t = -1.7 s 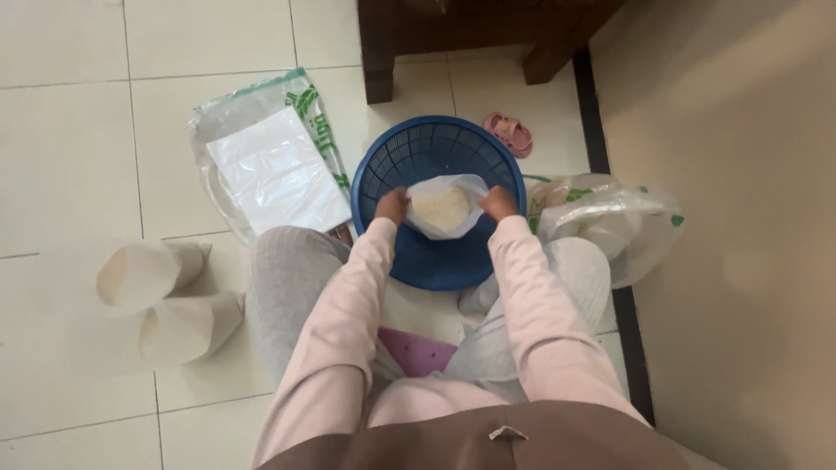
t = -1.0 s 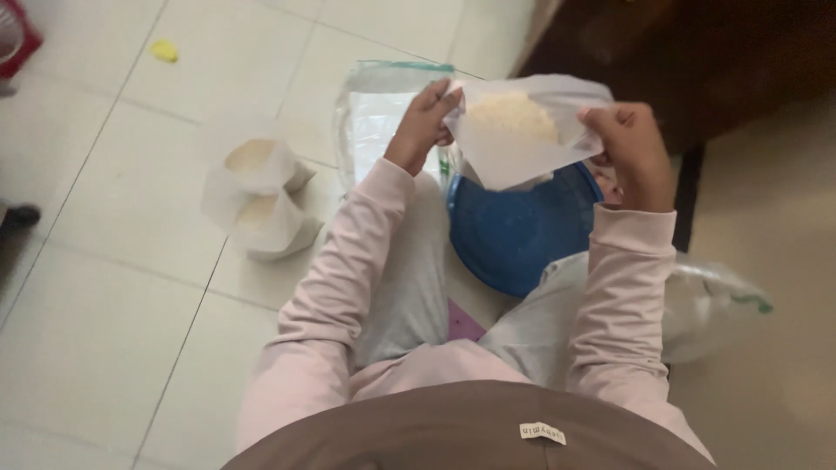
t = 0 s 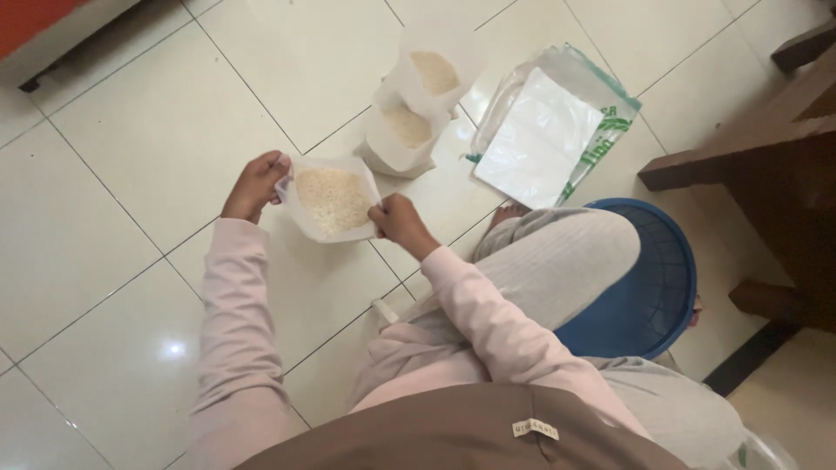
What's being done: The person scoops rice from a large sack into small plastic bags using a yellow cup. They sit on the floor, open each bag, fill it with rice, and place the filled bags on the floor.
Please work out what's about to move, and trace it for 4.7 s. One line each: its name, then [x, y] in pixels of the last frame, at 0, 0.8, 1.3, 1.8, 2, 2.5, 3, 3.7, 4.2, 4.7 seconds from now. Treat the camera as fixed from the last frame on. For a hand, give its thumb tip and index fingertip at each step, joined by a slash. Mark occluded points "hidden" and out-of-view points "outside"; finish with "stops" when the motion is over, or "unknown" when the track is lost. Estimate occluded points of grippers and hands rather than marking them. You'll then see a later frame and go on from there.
small plastic bag filled with rice: [330, 198] [356, 174] [353, 170] [339, 185] stops
stack of white plastic bags: [538, 138] [538, 138] [538, 138] [538, 138] [538, 138] [538, 138] [515, 159] [515, 182] [624, 235] [584, 326]
left hand: [288, 159]/[288, 173] [333, 134]/[333, 137] [318, 149]/[315, 152] [343, 139]/[335, 137] [424, 162]/[420, 160] [483, 169]/[474, 157] [482, 175]/[457, 165] [494, 150]/[496, 153] [593, 200]/[596, 204] [545, 294]/[534, 289]
right hand: [372, 210]/[380, 227] [396, 186]/[398, 213] [386, 192]/[385, 213] [440, 187]/[432, 201] [484, 190]/[474, 197] [526, 202]/[529, 204] [519, 209]/[537, 215] [560, 210]/[557, 209] [683, 321]/[680, 313] [594, 394]/[649, 373]

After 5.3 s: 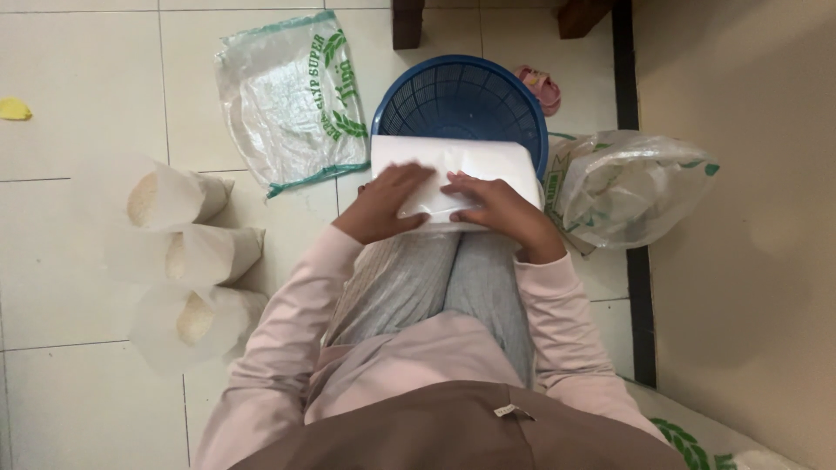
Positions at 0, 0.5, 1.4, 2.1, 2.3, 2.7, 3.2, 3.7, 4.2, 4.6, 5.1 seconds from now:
stack of white plastic bags: [452, 180] [456, 182] [461, 177] [461, 177] [461, 176] [457, 179] [452, 175] [401, 194] [397, 162] [292, 114] [263, 86]
empty translucent plastic bag: hidden hidden hidden hidden hidden [443, 192] [471, 193] [559, 104] [493, 57] [386, 40] [344, 21]
left hand: [428, 217]/[433, 170] [423, 189]/[431, 180] [431, 229]/[438, 202] [431, 204]/[438, 194] [434, 202]/[438, 192] [414, 205]/[363, 155] [412, 207]/[386, 169] [414, 202]/[397, 173] [346, 178]/[348, 163] [247, 131]/[246, 118] [233, 113]/[232, 111]
right hand: [453, 218]/[446, 186] [481, 205]/[475, 209] [467, 227]/[451, 200] [471, 222]/[452, 197] [459, 205]/[453, 190] [458, 187]/[455, 182] [509, 172]/[508, 187] [737, 68]/[691, 66] [491, 143]/[482, 143] [369, 90]/[368, 98] [334, 89]/[331, 89]

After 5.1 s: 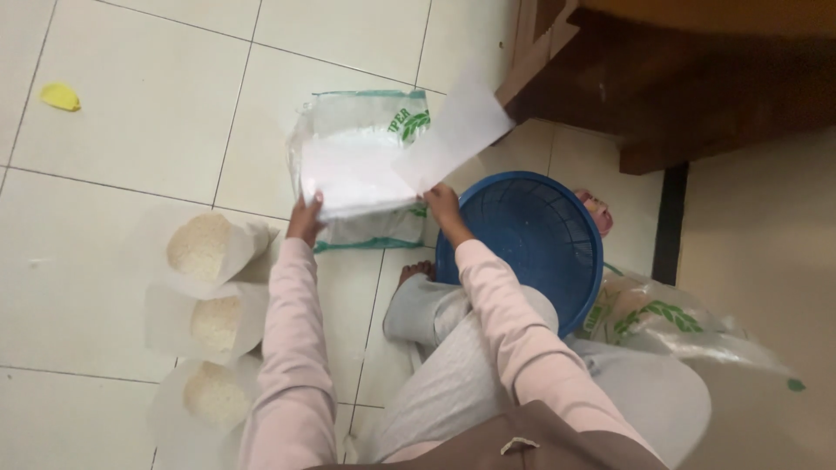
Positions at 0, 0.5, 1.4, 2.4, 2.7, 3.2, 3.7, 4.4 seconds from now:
stack of white plastic bags: [359, 176] [346, 197] [383, 220] stops
empty translucent plastic bag: [453, 134] [425, 177] [655, 282] [573, 253] [567, 270] [599, 275] [585, 296] [573, 329]
left hand: [321, 193]/[316, 185] [324, 224]/[312, 231] [531, 244]/[535, 236] [593, 300]/[613, 281] [588, 290]/[606, 266] [590, 294]/[613, 277] [590, 316]/[618, 288] [593, 268]/[584, 269]
right hand: [424, 191]/[420, 189] [416, 211]/[423, 217] [759, 337]/[744, 341] [611, 285]/[590, 276] [591, 296]/[587, 297] [605, 296]/[592, 295] [607, 290]/[602, 288] [607, 329]/[603, 313]

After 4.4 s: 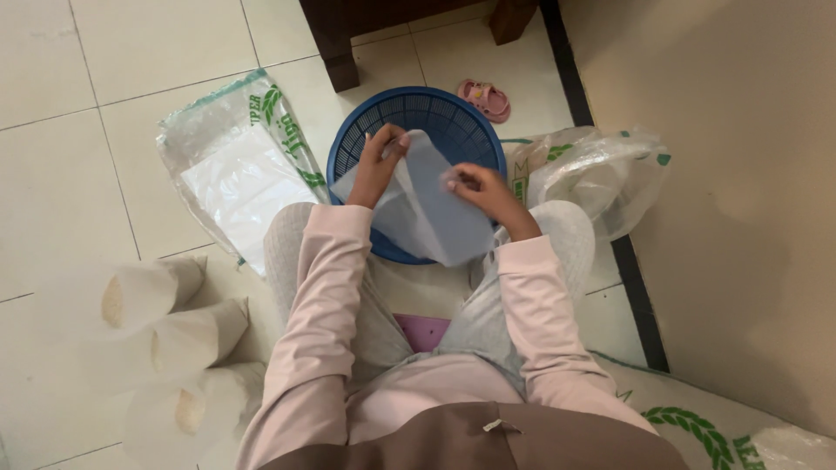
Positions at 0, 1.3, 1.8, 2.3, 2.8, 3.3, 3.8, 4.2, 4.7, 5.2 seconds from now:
empty translucent plastic bag: [425, 202] [444, 187] [440, 171] [438, 173] [439, 172] [438, 172] [424, 167] [425, 168] [422, 178] [420, 183]
left hand: [406, 139]/[404, 144] [441, 164]/[438, 166] [440, 166]/[440, 167] [440, 169]/[438, 170] [442, 170]/[440, 172] [439, 170]/[440, 164] [425, 154]/[431, 157] [428, 154]/[435, 159] [430, 158]/[429, 160] [433, 161]/[430, 162]
right hand: [451, 187]/[449, 176] [455, 164]/[441, 169] [453, 166]/[441, 173] [451, 166]/[443, 175] [454, 167]/[444, 176] [451, 169]/[441, 174] [427, 178]/[430, 153] [426, 172]/[438, 143] [426, 181]/[432, 149] [429, 183]/[432, 153]

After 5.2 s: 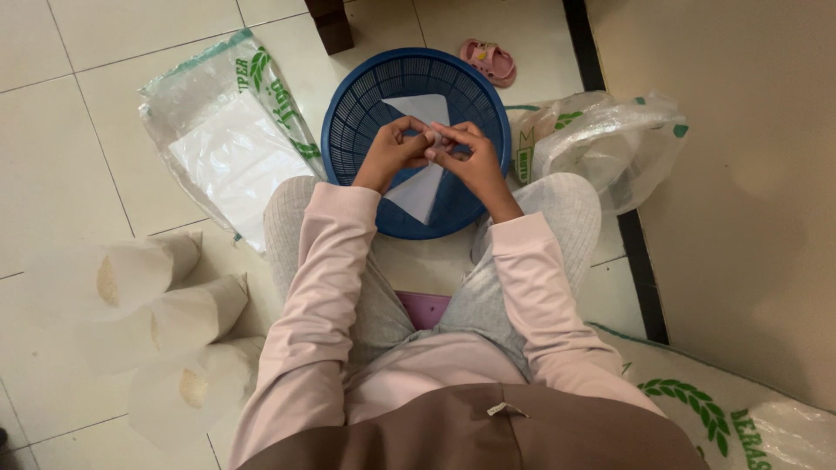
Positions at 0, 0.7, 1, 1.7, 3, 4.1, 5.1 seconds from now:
empty translucent plastic bag: [419, 157] [420, 154] [422, 151] [424, 148] [419, 147] [422, 151] [437, 158]
left hand: [432, 133]/[429, 134] [431, 132]/[430, 133] [427, 129]/[431, 132] [429, 131]/[430, 132] [434, 141]/[433, 138] [422, 146]/[417, 140] [441, 159]/[440, 145]
right hand: [428, 157]/[431, 125] [434, 152]/[432, 129] [436, 152]/[433, 127] [440, 149]/[435, 125] [432, 154]/[433, 129] [450, 150]/[451, 129] [459, 158]/[446, 160]

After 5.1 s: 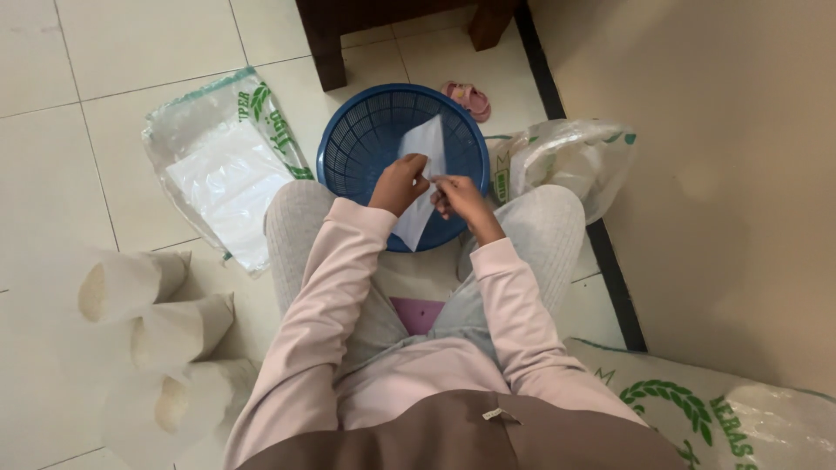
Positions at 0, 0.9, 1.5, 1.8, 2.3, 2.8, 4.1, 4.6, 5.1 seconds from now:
empty translucent plastic bag: [421, 180] [449, 151] [463, 95] [445, 162] [457, 140] [444, 207] [432, 218] [447, 214] [447, 214]
open clear rice sack with green print: [564, 166] [564, 166] [564, 166] [564, 166] [564, 166] [564, 166] [588, 176] [730, 127] [700, 105]
left hand: [424, 179]/[423, 167] [474, 231]/[473, 221] [452, 188]/[480, 156] [447, 184]/[467, 149] [403, 172]/[419, 137] [405, 174]/[414, 158] [423, 230]/[441, 232] [532, 177]/[528, 149] [530, 141]/[546, 137]
right hand: [440, 180]/[429, 183] [451, 112]/[451, 100] [460, 157]/[466, 138] [426, 161]/[433, 133] [430, 162]/[440, 126] [426, 247]/[425, 210] [543, 207]/[533, 211] [525, 183]/[525, 174] [520, 159]/[523, 151]

